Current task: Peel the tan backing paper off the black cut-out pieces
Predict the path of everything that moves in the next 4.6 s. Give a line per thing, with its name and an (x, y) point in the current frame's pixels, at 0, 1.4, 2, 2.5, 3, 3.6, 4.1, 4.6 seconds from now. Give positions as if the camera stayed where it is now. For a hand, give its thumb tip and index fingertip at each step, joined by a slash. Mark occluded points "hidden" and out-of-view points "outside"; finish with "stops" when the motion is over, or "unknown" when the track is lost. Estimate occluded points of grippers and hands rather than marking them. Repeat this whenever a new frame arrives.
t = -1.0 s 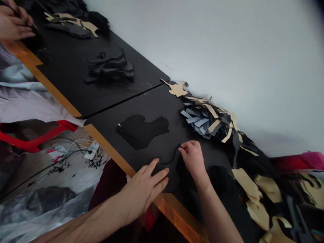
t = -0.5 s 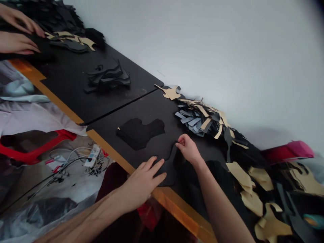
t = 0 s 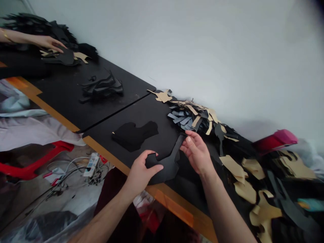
black cut-out piece on fabric: (167, 166) (268, 217) outside stops
dark grey adhesive cut-out: (219, 132) (219, 132) (219, 132) (219, 132) (220, 131) (200, 153) (205, 172) (190, 171)
right hand: (186, 140)/(186, 135) (301, 233)/(292, 224) (271, 225)/(284, 217) (265, 207)/(268, 197) (223, 139)/(225, 138) (223, 156)/(217, 150) (224, 158)/(218, 157) (221, 164)/(215, 157)

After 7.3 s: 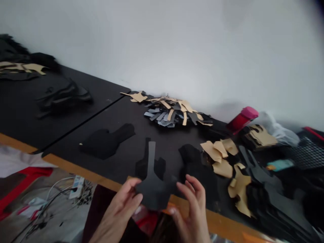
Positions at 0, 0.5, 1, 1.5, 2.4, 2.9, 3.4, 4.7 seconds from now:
dark grey adhesive cut-out: (154, 189) (151, 172) (150, 167) (151, 167) (150, 165) (151, 165) (151, 167) (150, 168)
left hand: (144, 191)/(143, 181) (136, 174)/(134, 166) (140, 166)/(138, 161) (141, 166)/(142, 163) (142, 168)/(141, 163) (143, 166)/(142, 163) (142, 167)/(143, 162) (140, 169)/(143, 163)
right hand: (173, 204)/(175, 187) (165, 179)/(167, 176) (163, 171)/(160, 169) (163, 171)/(160, 170) (164, 169)/(160, 165) (164, 170)/(160, 165) (161, 170)/(161, 167) (147, 152)/(148, 150)

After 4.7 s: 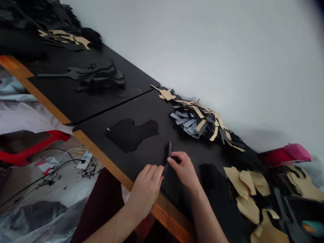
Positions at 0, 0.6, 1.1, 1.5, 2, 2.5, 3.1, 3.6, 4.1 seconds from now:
dark grey adhesive cut-out: (171, 178) (166, 173) (167, 178) (165, 179) (169, 179) (168, 172) (171, 172) (175, 176) (180, 189)
black fabric cut-out: (170, 177) (170, 177) (170, 177) (170, 177) (170, 177) hidden hidden hidden (176, 188)
left hand: (161, 176)/(165, 170) (157, 168)/(158, 158) (158, 167)/(161, 159) (153, 166)/(156, 163) (171, 202)/(172, 188) (173, 202)/(168, 191) (173, 203)/(169, 190) (170, 201)/(170, 190) (173, 164)/(174, 160)
right hand: (170, 159)/(170, 156) (170, 161)/(168, 159) (169, 163)/(168, 160) (168, 163)/(168, 160) (168, 162)/(169, 159) (173, 150)/(173, 151) (171, 149)/(172, 146) (170, 143)/(173, 143) (180, 143)/(182, 142)

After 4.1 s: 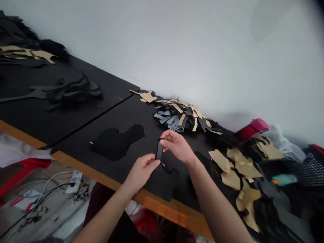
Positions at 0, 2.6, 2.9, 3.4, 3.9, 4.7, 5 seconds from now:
dark grey adhesive cut-out: (163, 179) (283, 190) (273, 189) (275, 190) (278, 190) stops
black fabric cut-out: (164, 180) (282, 192) (272, 190) hidden hidden hidden hidden
black fabric cut-out: hidden (200, 181) (200, 181) (200, 181) (200, 181) (169, 170) (171, 171)
right hand: (161, 140)/(164, 139) (295, 195)/(301, 193) (288, 196)/(290, 193) (230, 142)/(231, 138) (207, 200)/(209, 172) (196, 153)/(196, 146) (202, 128)/(204, 125)

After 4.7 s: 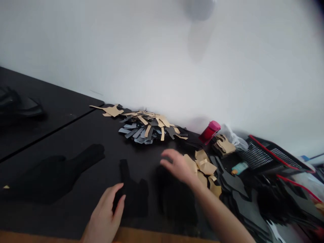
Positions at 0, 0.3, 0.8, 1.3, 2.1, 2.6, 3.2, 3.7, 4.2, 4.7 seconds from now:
dark grey adhesive cut-out: (171, 132) (169, 131) (168, 173) (141, 224) (153, 239) (203, 215) (247, 193) outside (133, 203) (133, 198)
tan backing paper: hidden hidden hidden hidden outside (174, 174) (186, 157) stops
left hand: (125, 196)/(125, 187) (125, 199)/(127, 192) (134, 197)/(140, 196) outside (143, 242)/outside (170, 172)/(169, 174) (210, 173)/(209, 175) outside/(97, 233) (120, 207)/(121, 198) (121, 200)/(124, 192)
right hand: (162, 165)/(161, 157) (170, 136)/(172, 133) (188, 176)/(179, 171) outside (163, 232)/(159, 234) unknown

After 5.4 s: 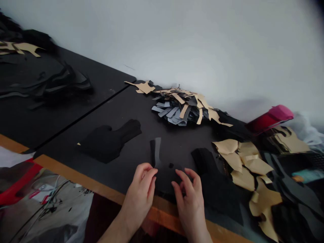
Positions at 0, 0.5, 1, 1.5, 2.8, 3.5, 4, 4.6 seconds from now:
left hand: (152, 177)/(159, 171) (150, 176)/(157, 170) (149, 175)/(155, 170) (150, 175)/(158, 171) (152, 179)/(156, 177) (151, 180)/(145, 167) (149, 187)/(152, 179) (149, 186)/(154, 177)
right hand: (178, 181)/(177, 171) (177, 182)/(174, 176) (175, 183)/(173, 177) (175, 183)/(173, 177) (170, 184)/(173, 178) (172, 187)/(175, 178) (163, 154)/(162, 148) (178, 191)/(174, 181)

